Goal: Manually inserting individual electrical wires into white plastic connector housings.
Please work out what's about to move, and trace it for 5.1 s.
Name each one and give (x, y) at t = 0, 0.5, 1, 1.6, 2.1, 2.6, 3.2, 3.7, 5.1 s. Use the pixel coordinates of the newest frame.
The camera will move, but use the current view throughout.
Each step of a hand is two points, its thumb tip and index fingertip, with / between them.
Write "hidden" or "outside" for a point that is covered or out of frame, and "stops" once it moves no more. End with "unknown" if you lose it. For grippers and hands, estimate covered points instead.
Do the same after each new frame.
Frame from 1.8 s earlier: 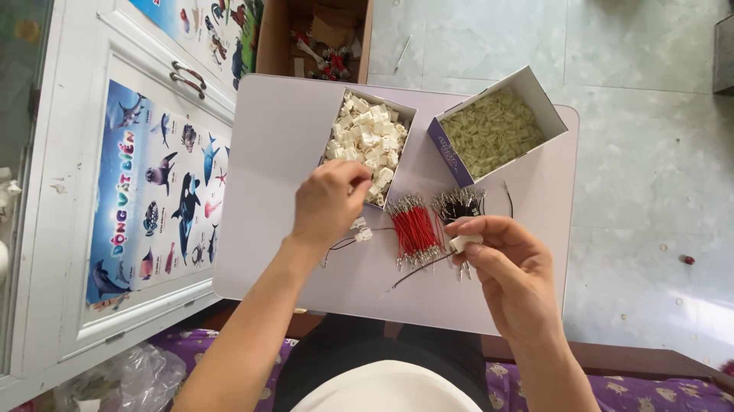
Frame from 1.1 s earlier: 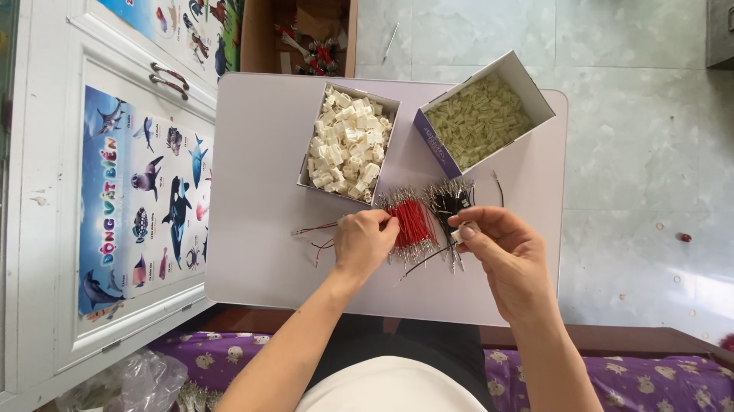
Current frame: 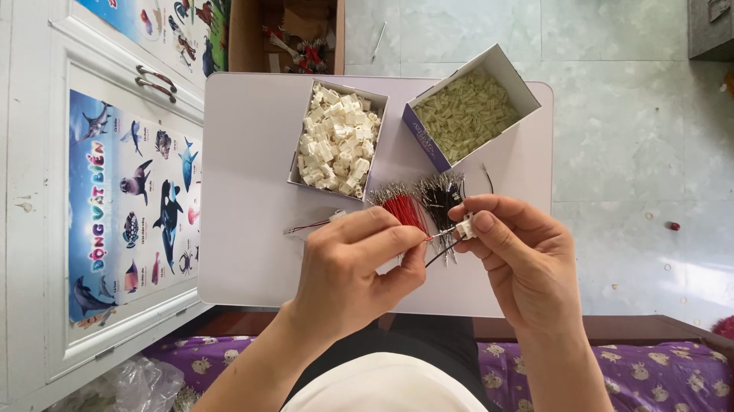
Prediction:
white connector housing with black wire: (464, 229) (440, 236) (434, 239) (519, 213) (464, 200) (419, 221) (424, 219) (414, 221) (329, 222)
short red wire: (434, 237) (393, 244) (467, 212) (493, 200) hidden hidden hidden hidden (307, 236)
small pale green clip: hidden hidden hidden hidden (466, 180) (419, 206) (415, 214) (413, 215) hidden
left hand: (419, 247)/(420, 242) (419, 250)/(413, 244) (426, 250)/(418, 251) (447, 119)/(453, 114) (458, 184)/(464, 173) (412, 203)/(415, 196) (411, 225)/(412, 209) (405, 225)/(411, 206) (324, 233)/(317, 223)
right hand: (488, 218)/(474, 202) (468, 223)/(456, 208) (452, 231)/(446, 220) (519, 214)/(516, 205) (466, 194)/(455, 183) (438, 214)/(428, 205) (438, 211)/(424, 202) (439, 215)/(429, 205) (358, 154)/(367, 130)

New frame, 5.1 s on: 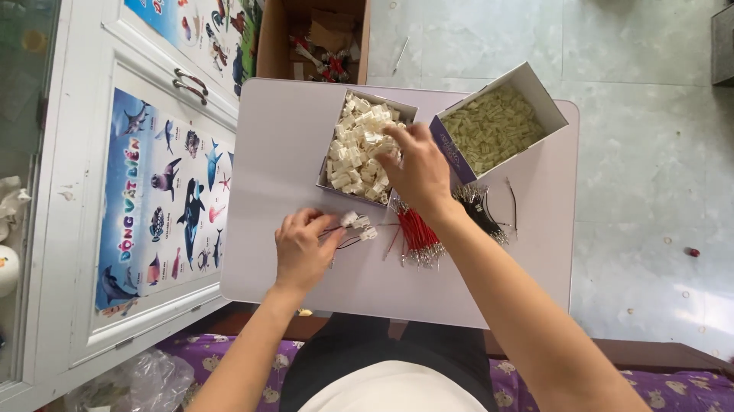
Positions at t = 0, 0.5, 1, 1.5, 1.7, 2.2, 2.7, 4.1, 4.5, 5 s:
white connector housing: hidden (402, 135) (437, 205) (452, 225) (463, 224) (463, 223) (462, 217) (470, 243) (518, 260) (536, 252)
short red wire: hidden hidden (393, 237) (429, 218) (439, 224) (437, 224) (431, 218) (459, 235) (513, 250) (539, 243)
left hand: (340, 231)/(334, 221) (405, 217)/(400, 219) (376, 214)/(376, 214) (419, 213)/(415, 216) (426, 220)/(417, 224) (427, 219)/(417, 224) (421, 217)/(408, 218) (456, 237)/(451, 233) (512, 250)/(512, 247) (535, 240)/(539, 233)
right hand: (376, 154)/(386, 132) (400, 134)/(395, 121) (445, 205)/(435, 191) (464, 228)/(452, 210) (476, 234)/(468, 209) (473, 230)/(462, 202) (475, 223)/(463, 196) (475, 248)/(465, 225) (524, 265)/(515, 244) (547, 258)/(535, 238)

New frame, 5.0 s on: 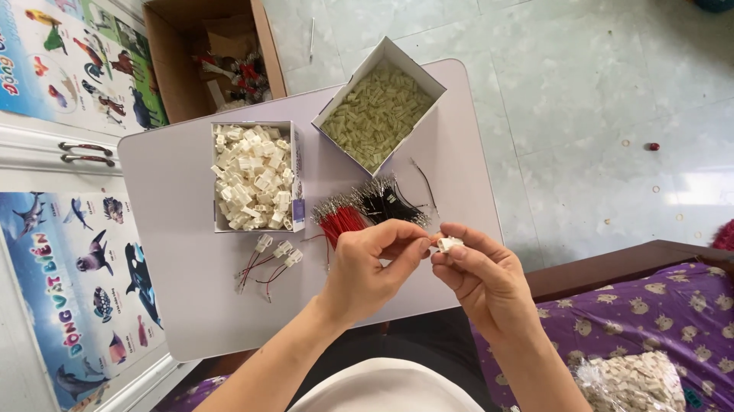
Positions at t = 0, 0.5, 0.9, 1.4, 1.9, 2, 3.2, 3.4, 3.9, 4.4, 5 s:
white connector housing: (450, 244) (456, 240) (449, 249) (385, 284) (381, 293) (365, 291) (378, 274) (374, 280) (379, 279) (369, 279) (378, 271)
short red wire: (431, 246) (433, 239) (418, 254) (333, 241) (310, 275) (328, 265) (337, 291) (334, 298) (340, 296) (340, 291) (355, 278)
left hand: (425, 244)/(429, 235) (423, 245)/(422, 240) (408, 257)/(404, 252) (322, 222)/(333, 217) (306, 248)/(315, 246) (313, 263)/(322, 260) (333, 290)/(324, 284) (331, 297)/(322, 296) (333, 296)/(325, 294) (339, 292)/(332, 289) (349, 284)/(344, 278)
right hand: (460, 248)/(448, 228) (468, 242)/(456, 224) (460, 253)/(446, 229) (365, 291)/(357, 278) (356, 297)/(345, 283) (378, 284)/(359, 268) (400, 268)/(376, 254) (397, 267)/(368, 262) (402, 262)/(373, 264) (390, 272)/(374, 264) (399, 267)/(382, 256)

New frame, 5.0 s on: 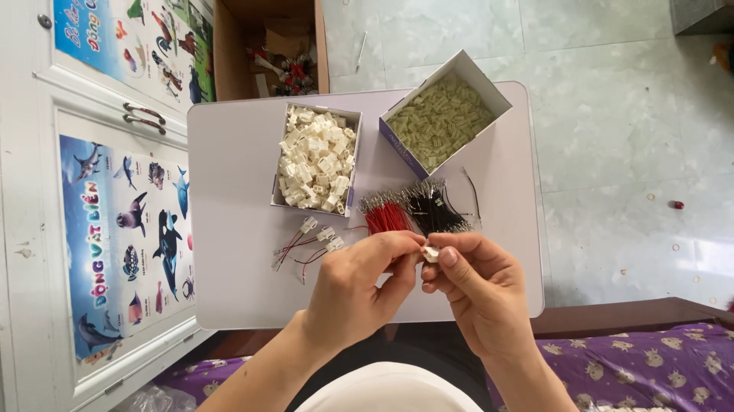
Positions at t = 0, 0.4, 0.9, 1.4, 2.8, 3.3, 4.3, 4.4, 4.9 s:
white connector housing: (431, 254) (448, 255) (564, 226) (567, 208) (461, 257) (444, 264) (431, 272) (433, 271) (453, 258)
short red wire: (420, 251) (438, 247) (528, 205) (541, 186) (416, 242) (423, 255) hidden hidden (421, 245)
short black wire: (474, 193) (474, 193) (474, 202) (474, 211) (418, 265) (420, 269) hidden hidden (419, 257)
left hand: (412, 256)/(411, 249) (425, 250)/(428, 239) (467, 191)/(465, 191) (468, 207)/(475, 198) (411, 267)/(405, 262) (415, 268)/(412, 261) (418, 276)/(416, 275) (418, 275)/(416, 273) (423, 140)/(431, 138)
right hand: (453, 252)/(437, 241) (469, 254)/(456, 244) (577, 227)/(581, 219) (573, 213)/(580, 202) (475, 258)/(457, 238) (464, 263)/(447, 245) (449, 266)/(430, 256) (448, 266)/(431, 253) (466, 251)/(452, 241)

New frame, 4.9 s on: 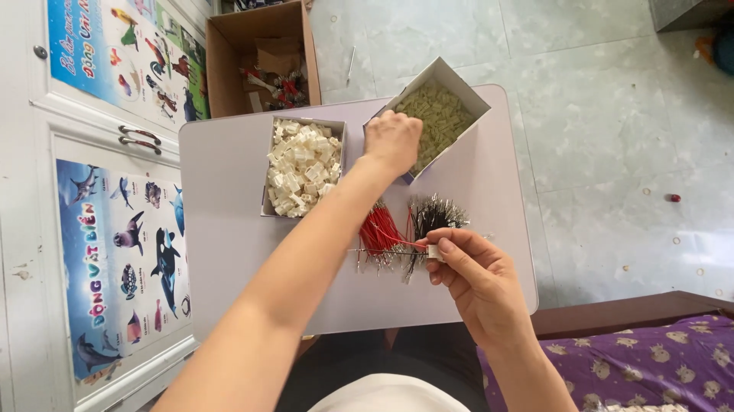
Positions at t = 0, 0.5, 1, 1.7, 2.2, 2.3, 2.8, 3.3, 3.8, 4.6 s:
white connector housing: (436, 252) (445, 216) (428, 194) (405, 247) (373, 261) (376, 263) (372, 262) (360, 270) (350, 274) (296, 256)
short red wire: (404, 241) (415, 210) (400, 198) hidden hidden hidden hidden (334, 276) (314, 284) (278, 271)
short black wire: (401, 253) (410, 218) hidden hidden hidden hidden hidden hidden (321, 285) hidden
small pale green clip: hidden hidden (411, 163) (394, 229) (369, 255) (373, 259) (368, 257) (360, 265) (352, 270) hidden
left hand: (405, 140)/(413, 137) (389, 138)/(404, 118) (407, 159)/(414, 154) (386, 235)/(394, 222) (359, 264)/(365, 245) (359, 269)/(366, 254) (366, 268)/(367, 247) (359, 278)/(354, 267) (346, 279)/(346, 266) (296, 265)/(291, 256)
right hand: (447, 244)/(434, 236) (456, 204)/(441, 202) (430, 179)/(422, 180) (412, 220)/(403, 228) (392, 249)/(378, 241) (395, 248)/(385, 232) (398, 247)/(391, 239) (386, 254)/(378, 249) (380, 257)/(373, 253) (335, 199)/(335, 184)

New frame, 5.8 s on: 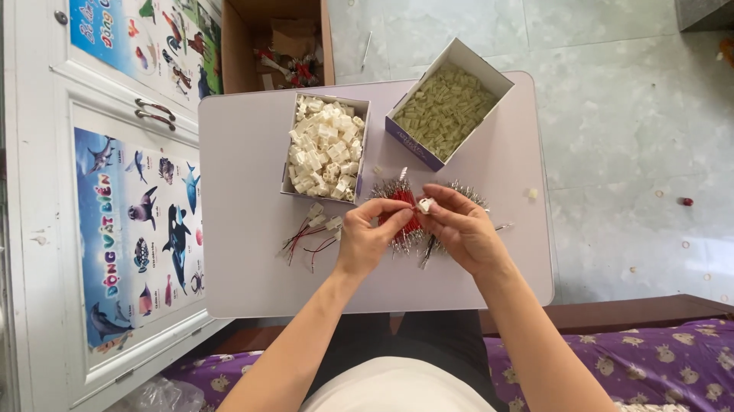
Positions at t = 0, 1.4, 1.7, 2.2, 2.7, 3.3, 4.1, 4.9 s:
white connector housing: (425, 206) (470, 211) (465, 211) (462, 217) (456, 219) (490, 212) (490, 216) (479, 198)
short red wire: (408, 207) (443, 211) (451, 210) (447, 213) (443, 214) (457, 205) (452, 215) (459, 198)
short black wire: hidden hidden hidden hidden hidden hidden (433, 209) (459, 203)
left hand: (408, 213)/(410, 207) (435, 214)/(435, 210) (442, 212)/(444, 208) (444, 213)/(443, 208) (440, 215)/(437, 212) (402, 223)/(401, 219) (448, 203)/(440, 201) (452, 205)/(452, 198)
right hand: (436, 206)/(427, 190) (465, 217)/(474, 176) (463, 217)/(458, 191) (462, 220)/(450, 200) (455, 222)/(443, 203) (481, 214)/(477, 205) (492, 219)/(483, 206) (481, 204)/(478, 181)

